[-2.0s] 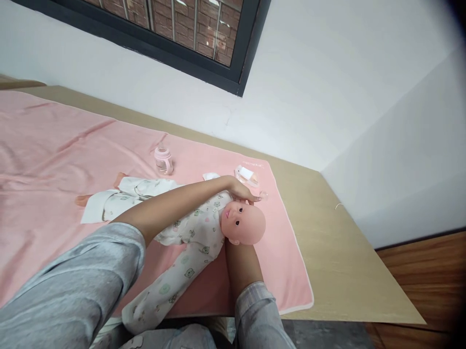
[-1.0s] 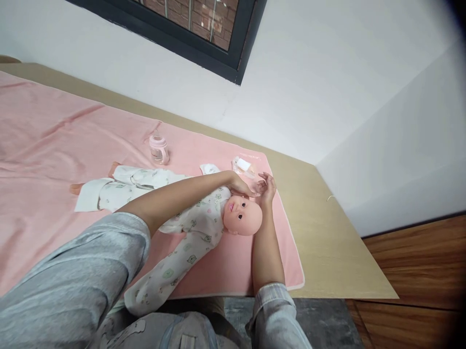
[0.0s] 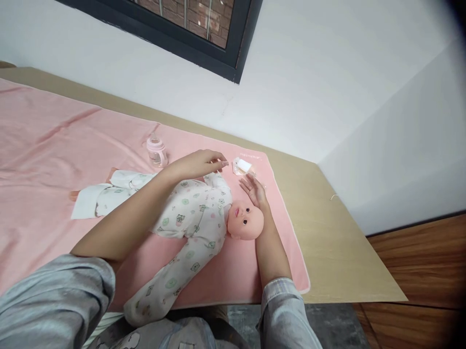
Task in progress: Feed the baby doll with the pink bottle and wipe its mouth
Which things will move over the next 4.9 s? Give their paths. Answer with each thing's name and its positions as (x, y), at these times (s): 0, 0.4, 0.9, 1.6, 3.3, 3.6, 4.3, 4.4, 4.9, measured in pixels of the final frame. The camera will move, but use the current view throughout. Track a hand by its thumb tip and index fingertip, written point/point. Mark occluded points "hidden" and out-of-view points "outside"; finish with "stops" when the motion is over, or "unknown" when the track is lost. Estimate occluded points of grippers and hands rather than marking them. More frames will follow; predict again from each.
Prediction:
white wipe: (243, 165) (243, 165) (251, 181) (233, 190) (233, 213) (232, 211) (232, 207) (232, 206) (236, 204)
left hand: (228, 165)/(227, 168) (221, 170)/(224, 172) (231, 179)/(236, 167) (233, 197)/(233, 195) (232, 212)/(227, 218) (230, 209)/(230, 217) (227, 205)/(228, 211) stops
right hand: (253, 178)/(250, 176) (254, 175)/(250, 171) (255, 178)/(258, 175) (246, 186)/(244, 173) stops

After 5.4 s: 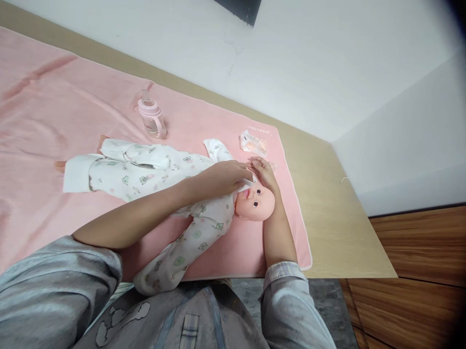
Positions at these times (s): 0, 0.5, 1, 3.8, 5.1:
white wipe: (248, 182) (253, 186) (252, 185) (250, 182) (245, 157)
left hand: (239, 180)/(247, 187) (240, 185)/(251, 196) (242, 183)/(252, 193) (243, 183)/(249, 189) (239, 164)/(246, 167)

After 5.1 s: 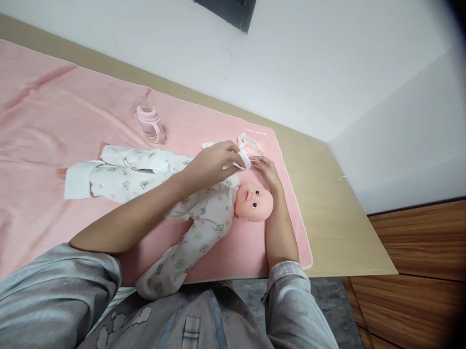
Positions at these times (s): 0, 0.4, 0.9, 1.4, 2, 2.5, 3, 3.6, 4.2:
pink baby bottle: (150, 123) (150, 123) (150, 123) (150, 123) (150, 122) (151, 125) (158, 121) (233, 154) (236, 156)
clear bottle cap: hidden hidden hidden (269, 164) (269, 164) (268, 168) (274, 169) (272, 141) (256, 145)
white wipe: (243, 159) (229, 150) (250, 150) (254, 133) (252, 143) stops
left hand: (238, 166)/(244, 169) (223, 153)/(229, 156) (180, 114)/(186, 111) (134, 102)/(126, 88) (150, 132)/(141, 101) (152, 132)/(145, 109) (161, 127)/(151, 100) (227, 165)/(238, 130) (238, 166)/(243, 130)
right hand: (255, 156)/(251, 159) (232, 167)/(227, 172) (257, 152)/(255, 151) (258, 141)/(257, 132) (277, 154)/(277, 150) (265, 169)/(278, 161) (271, 165)/(286, 159) (259, 156)/(289, 124) (231, 163)/(271, 125)

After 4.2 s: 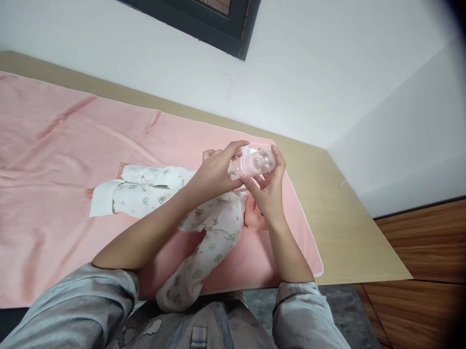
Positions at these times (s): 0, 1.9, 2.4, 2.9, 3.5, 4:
baby doll in white pajamas: (205, 209) (205, 209) (205, 209) (193, 199) stops
pink baby bottle: (242, 168) (278, 175) stops
clear bottle cap: (264, 161) (289, 166) stops
right hand: (243, 177)/(275, 142) (292, 175)/(312, 170) (272, 247)/(269, 239) (248, 239)/(242, 227) (247, 224)/(238, 215) (249, 222)/(239, 215)

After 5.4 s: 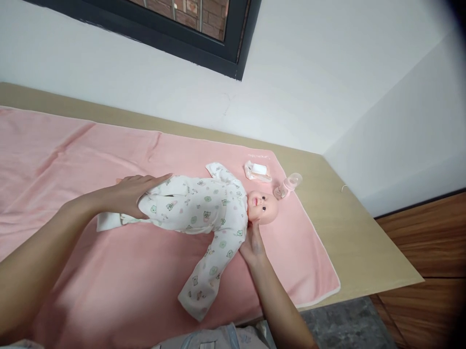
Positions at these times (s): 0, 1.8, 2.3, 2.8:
baby doll in white pajamas: (198, 205) (208, 208) stops
pink baby bottle: (283, 189) (285, 187) (274, 171) (238, 169)
clear bottle cap: (295, 180) (295, 178) (293, 161) (253, 161)
right hand: (257, 216)/(240, 207) (283, 184)/(305, 166) (275, 169)/(304, 143) (239, 170)/(258, 141)

